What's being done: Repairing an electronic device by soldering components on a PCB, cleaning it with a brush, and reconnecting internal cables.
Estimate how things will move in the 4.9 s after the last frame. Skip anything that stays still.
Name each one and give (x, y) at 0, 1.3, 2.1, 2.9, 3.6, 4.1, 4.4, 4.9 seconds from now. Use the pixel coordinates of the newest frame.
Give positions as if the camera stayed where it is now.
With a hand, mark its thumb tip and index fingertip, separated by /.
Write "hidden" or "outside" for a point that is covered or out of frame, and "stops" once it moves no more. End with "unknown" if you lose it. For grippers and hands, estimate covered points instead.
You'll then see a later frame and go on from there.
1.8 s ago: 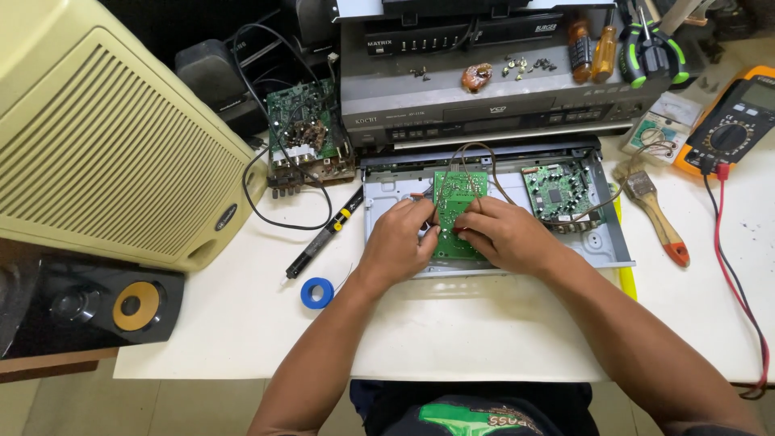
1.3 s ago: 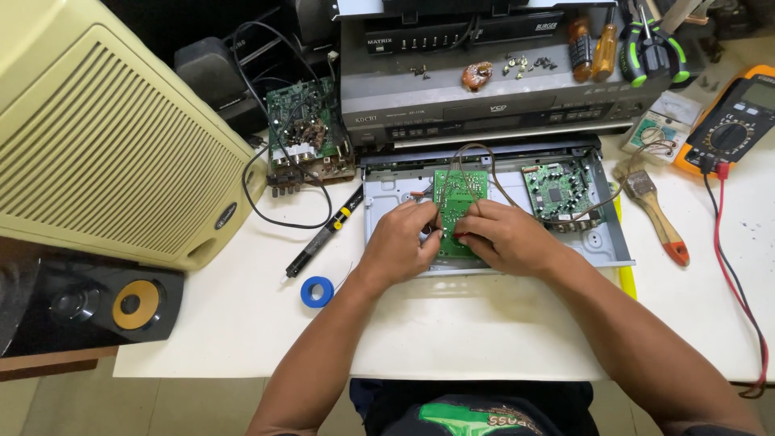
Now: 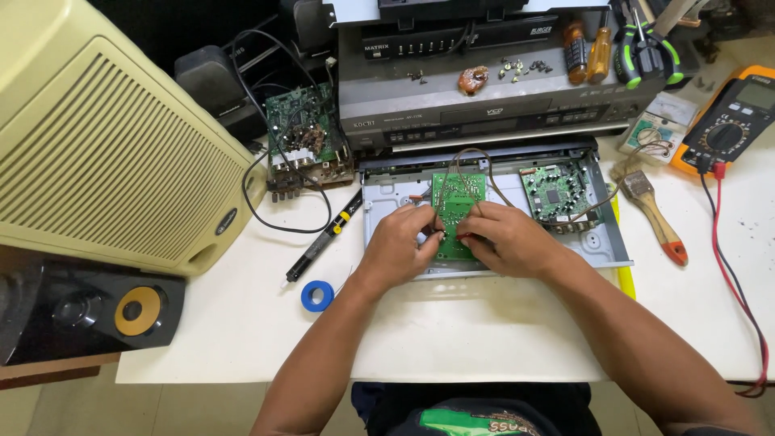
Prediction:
red test probe with brown wire: (466, 236) (461, 239) (464, 241) (469, 242) (474, 241) (474, 238) (488, 233) (482, 236)
black test probe with brown wire: (431, 231) (430, 231) (430, 233) (433, 238) (439, 241) stops
left hand: (439, 234)/(437, 231) (437, 236)/(437, 233) (438, 238)/(435, 234) (442, 245)/(438, 240) (446, 247)/(444, 242) stops
right hand: (465, 239)/(460, 235) (461, 241)/(458, 238) (463, 244)/(461, 241) (467, 247)/(465, 244) (470, 245)/(468, 245) (468, 243)/(466, 241) (480, 239)/(476, 237) (477, 240)/(472, 243)

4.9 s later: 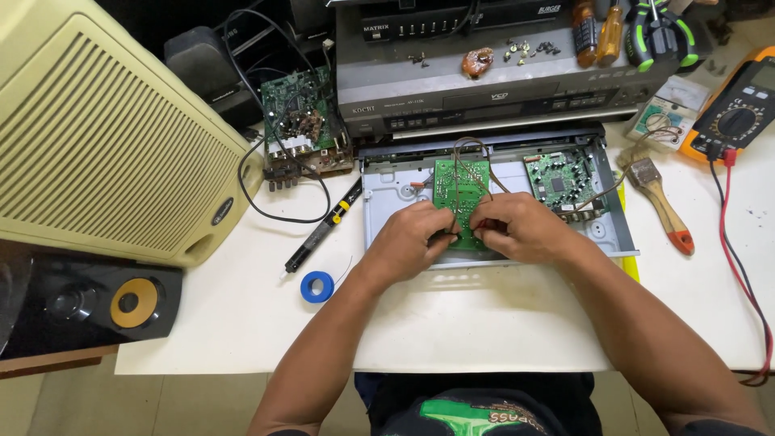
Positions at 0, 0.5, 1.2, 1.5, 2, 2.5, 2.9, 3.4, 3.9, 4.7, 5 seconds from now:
red test probe with brown wire: (484, 225) (480, 227) (490, 217) (487, 219) (487, 218) (487, 195) (485, 192) (475, 195) (473, 197) stops
black test probe with brown wire: (443, 233) (443, 235) (443, 228) (458, 232) (458, 234) (431, 204) (443, 194) stops
left hand: (449, 240)/(447, 236) (447, 240)/(450, 236) (450, 234)/(448, 229) (459, 235)/(459, 233) (458, 237)/(459, 237) (441, 207)/(442, 198) (451, 196)/(453, 194) (450, 196)/(447, 191) (448, 197)/(447, 192) stops
right hand: (479, 230)/(474, 232) (474, 232)/(471, 232) (483, 220)/(478, 220) (481, 223)/(475, 222) (480, 226)/(472, 222) (482, 198)/(475, 183) (483, 190)/(479, 185) (474, 194)/(471, 190) stops

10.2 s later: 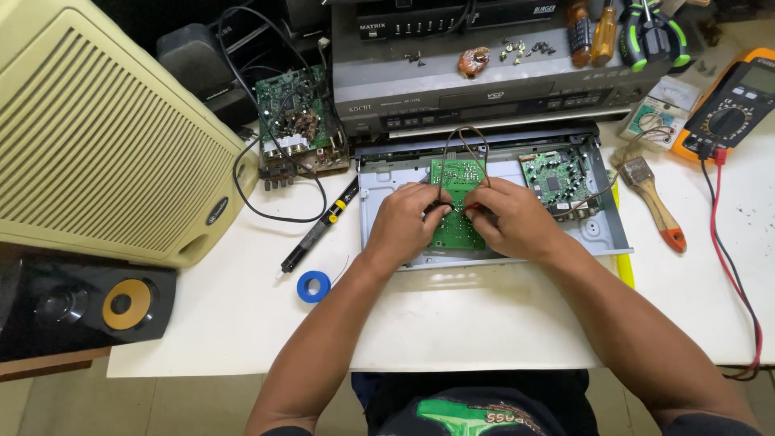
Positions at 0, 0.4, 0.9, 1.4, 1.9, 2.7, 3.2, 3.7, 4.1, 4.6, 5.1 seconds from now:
red test probe with brown wire: (471, 210) (469, 209) (469, 208) (472, 204) (471, 203) (477, 200) (474, 202) (482, 196) (479, 198) (493, 189) (488, 198)
black test probe with brown wire: (438, 205) (438, 206) (438, 206) (438, 202) (440, 202) (442, 203) (442, 203) (443, 202) (442, 203) (445, 204) (455, 202)
right hand: (473, 210)/(467, 206) (470, 210)/(465, 205) (471, 208)/(465, 203) (472, 204)/(466, 198) (470, 204)/(465, 198) (477, 200)/(470, 196) (474, 202)/(468, 199) (482, 196)/(474, 191) (480, 199)/(472, 192) (493, 191)/(488, 187) (484, 196)/(479, 193)

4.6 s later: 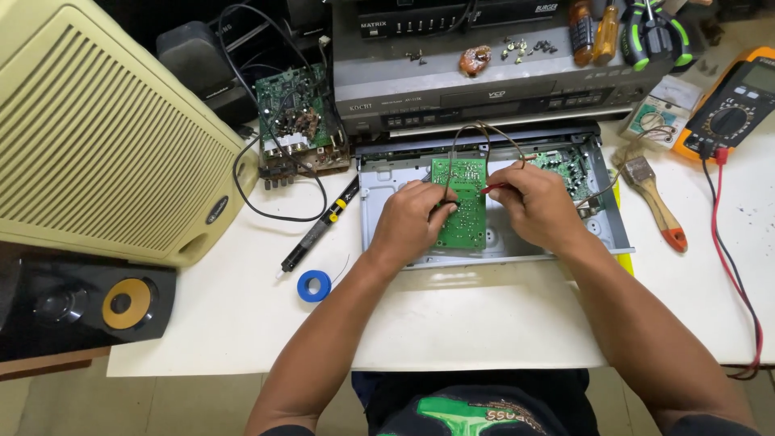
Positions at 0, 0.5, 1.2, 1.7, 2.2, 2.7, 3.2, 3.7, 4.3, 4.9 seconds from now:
red test probe with brown wire: (494, 188) (489, 197) (487, 197) (487, 197) (487, 196) (486, 200) stops
right hand: (494, 190)/(489, 186) (485, 195)/(480, 193) (485, 194)/(481, 192) (484, 194)/(481, 192) (485, 195)/(482, 191) (483, 197)/(480, 194) stops

